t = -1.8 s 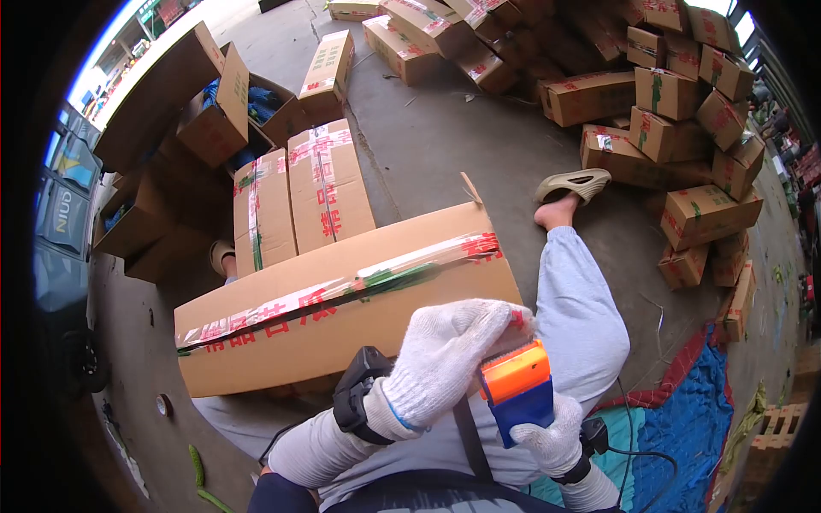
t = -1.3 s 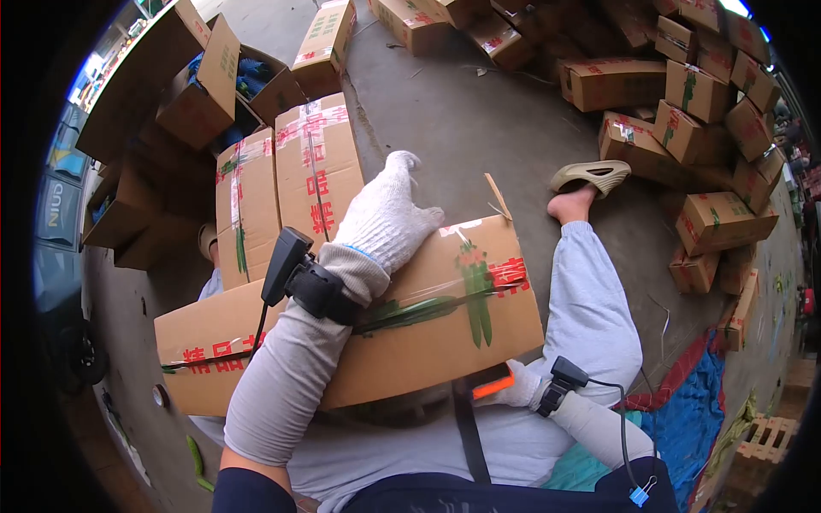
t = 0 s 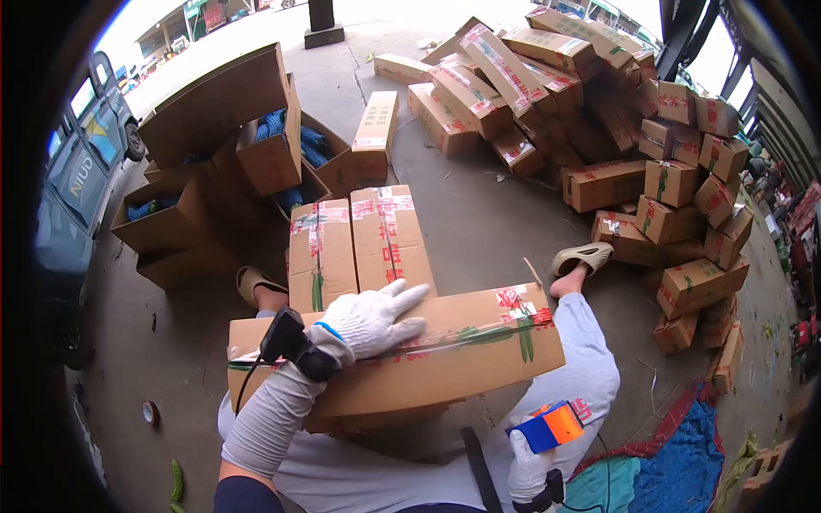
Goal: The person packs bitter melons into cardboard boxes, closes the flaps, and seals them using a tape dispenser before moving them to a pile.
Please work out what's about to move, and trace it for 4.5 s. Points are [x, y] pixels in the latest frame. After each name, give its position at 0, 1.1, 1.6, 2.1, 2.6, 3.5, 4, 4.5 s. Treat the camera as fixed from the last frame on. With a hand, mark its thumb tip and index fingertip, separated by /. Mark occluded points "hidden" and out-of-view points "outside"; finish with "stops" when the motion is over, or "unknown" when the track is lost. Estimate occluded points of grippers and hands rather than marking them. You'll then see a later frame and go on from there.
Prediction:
orange and blue tape dispenser: [549, 427] [560, 393] [545, 419] [514, 410] [469, 226] [506, 226] [534, 337] hidden
long cardboard box with red printed tape: [398, 349] [413, 330] [413, 330] [431, 334] [424, 323] [418, 318] [409, 330] [547, 207]
left hand: [415, 324]/[412, 296] [544, 339]/[563, 343] [544, 258]/[540, 270] [504, 263]/[500, 267] [464, 224]/[446, 220] [492, 235]/[499, 230] [376, 328]/[369, 288] [401, 255]/[428, 236]
right hand: [510, 432]/[525, 417] [546, 426]/[543, 399] [546, 442]/[536, 435] [519, 344]/[524, 322] [474, 221]/[462, 215] [520, 210]/[502, 205] [524, 333]/[525, 319] [611, 178]/[608, 176]

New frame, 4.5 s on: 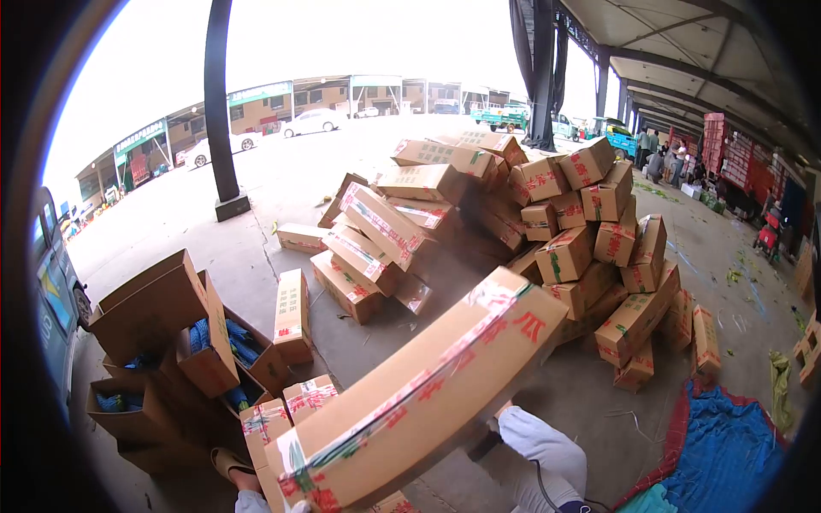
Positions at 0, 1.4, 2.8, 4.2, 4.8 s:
orange and blue tape dispenser: hidden [347, 455] hidden [358, 354] [437, 423]
long cardboard box with red printed tape: [417, 391] [500, 157] stops
sealed long cardboard box: [266, 436] [266, 436] [328, 411] stops
sealed long cardboard box: [312, 398] [312, 398] [373, 392] [360, 389] [360, 389]
left hand: [313, 468]/[331, 446] [225, 479]/[214, 471] [300, 405]/[309, 403] outside [386, 506]/[387, 507]
right hand: [486, 315]/[485, 312] [359, 480]/[372, 467] [428, 427]/[434, 422] [362, 377]/[372, 379] [427, 431]/[435, 433]

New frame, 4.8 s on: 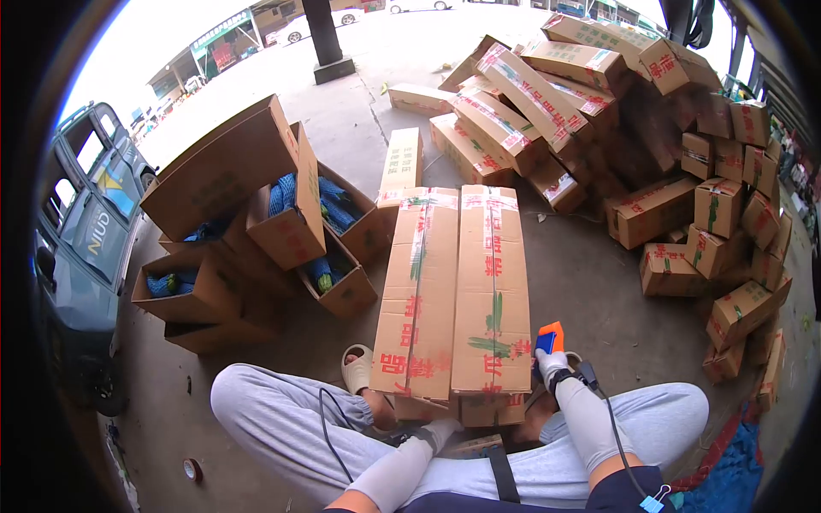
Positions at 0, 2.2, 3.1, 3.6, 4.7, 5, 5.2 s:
orange and blue tape dispenser: [549, 342] [509, 204] [533, 146] hidden [531, 150] [513, 145] [474, 172]
long cardboard box of netted bitter melons: [221, 169] [221, 169] [332, 134] [460, 223] [430, 199] [421, 197] [421, 198]
sealed long cardboard box: [493, 289] [472, 222] [446, 161] stops
left hand: [460, 426]/[459, 426] [460, 297]/[454, 305] [341, 98]/[338, 91] [536, 232]/[534, 225] [363, 205]/[341, 199] [378, 187]/[372, 158] [434, 148]/[419, 127]
right hand: [535, 349]/[542, 353] [491, 200]/[492, 211] [528, 146]/[523, 156] [555, 211]/[557, 218] [549, 143]/[535, 160] [523, 132]/[507, 152] [487, 174]/[486, 187]

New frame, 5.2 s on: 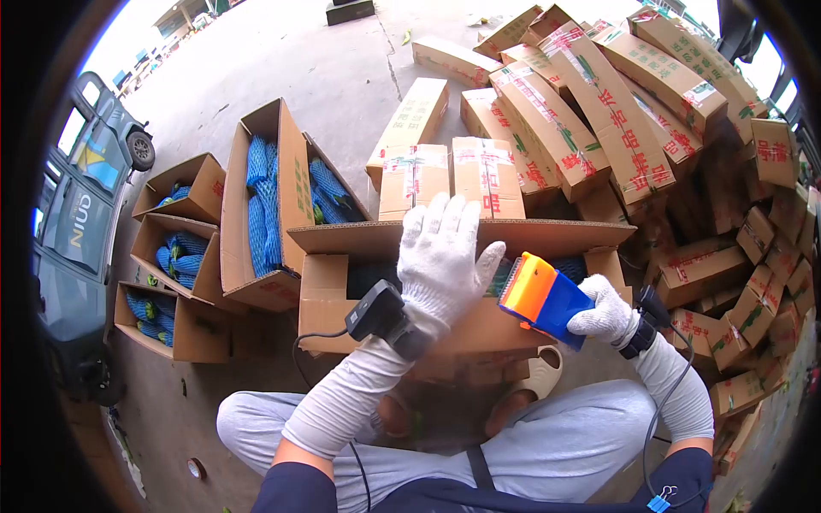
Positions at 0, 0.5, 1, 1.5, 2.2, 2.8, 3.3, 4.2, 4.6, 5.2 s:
orange and blue tape dispenser: [545, 300] [512, 270] [504, 272] [494, 282] [483, 292] [475, 292] [498, 292] [620, 312] [621, 314] [635, 274]
long cardboard box of netted bitter melons: [455, 292] [443, 301] [434, 304] [416, 305] [416, 305] [432, 300] [466, 304] [512, 302] [504, 305] [495, 296]
left hand: [492, 244]/[474, 201] [467, 322]/[457, 277] [372, 303]/[401, 274] [426, 269]/[453, 252] [245, 284]/[261, 276] [326, 307]/[323, 293] [400, 277]/[386, 238] [411, 275]/[408, 236] [394, 280]/[391, 239] [403, 286]/[398, 238]
right hand: [566, 327]/[555, 324] [538, 279]/[530, 288] [521, 278]/[517, 276] [510, 292]/[519, 291] [484, 292]/[519, 284] [447, 294]/[508, 267] [485, 296]/[533, 279] [625, 313]/[626, 311] [626, 318]/[627, 315] [613, 280]/[625, 266]

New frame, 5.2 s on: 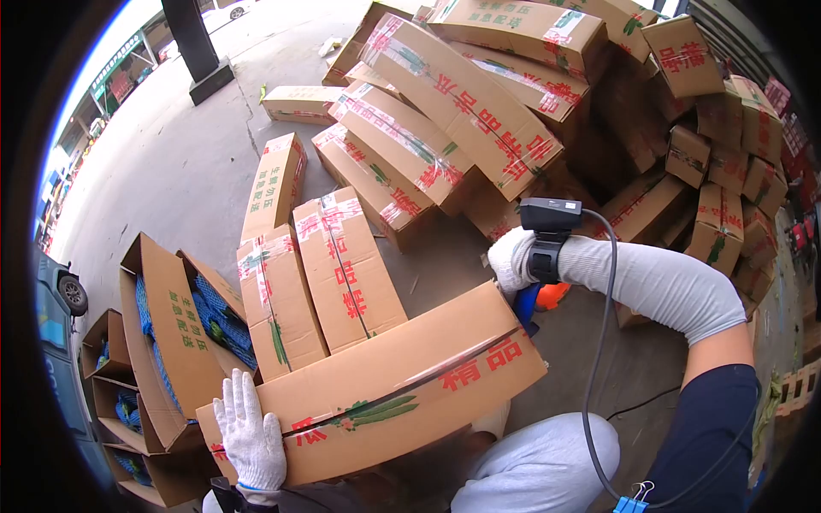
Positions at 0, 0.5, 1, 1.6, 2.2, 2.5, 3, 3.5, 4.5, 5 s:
orange and blue tape dispenser: [536, 300] [584, 357] [605, 487] [550, 486] [492, 437] [485, 378] [457, 203] [598, 420] [524, 330] outside
long cardboard box of netted bitter melons: [375, 387] [355, 421] [374, 431] [374, 431] [385, 396] [391, 405] [376, 396] [350, 414] [367, 481] [403, 488]
left hand: [268, 423]/[243, 379] [283, 450]/[261, 414] [550, 488]/[579, 458] [530, 384]/[546, 382] [458, 300]/[444, 298] [473, 306]/[466, 308] [419, 263]/[419, 254] [498, 359]/[496, 320] [433, 503]/[442, 495] outside/[526, 507]
right hand: [505, 323]/[521, 291] [576, 347]/[606, 342] [630, 496]/[611, 491] outside/[539, 510] [482, 466]/[469, 432] [490, 387]/[493, 359] [451, 205]/[436, 163] [561, 431]/[564, 411] [503, 374]/[518, 351] outside

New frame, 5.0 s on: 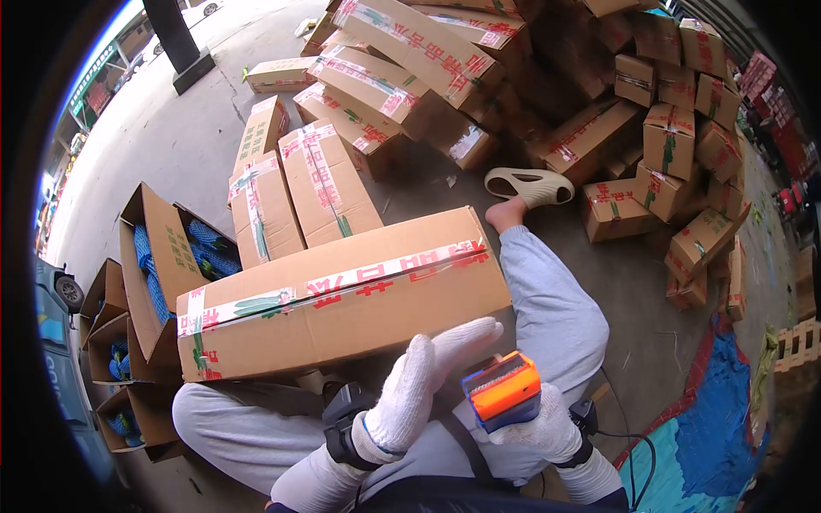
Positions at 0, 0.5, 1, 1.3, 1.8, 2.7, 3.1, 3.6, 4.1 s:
orange and blue tape dispenser: [503, 391] [494, 388] [476, 378] hidden hidden [477, 205] [523, 297] [507, 286] [548, 84]
long cardboard box of netted bitter melons: [344, 295] [344, 295] [357, 316] [341, 308] [341, 277] [328, 297] [325, 290] [330, 304] [365, 75]
left hand: [415, 336]/[482, 328] [483, 319]/[501, 326] [437, 220]/[427, 216] [447, 228]/[432, 236] [429, 213]/[421, 208] [439, 203]/[432, 222] [325, 290]/[316, 247] [198, 332]/[180, 312] [201, 298]/[214, 237]
right hand: [486, 433]/[485, 390] [482, 435]/[476, 414] [460, 390]/[455, 374] [462, 226]/[467, 213] [449, 221]/[451, 212] [468, 183]/[455, 182] [494, 278]/[496, 270] [484, 181]/[489, 174] [469, 38]/[483, 11]

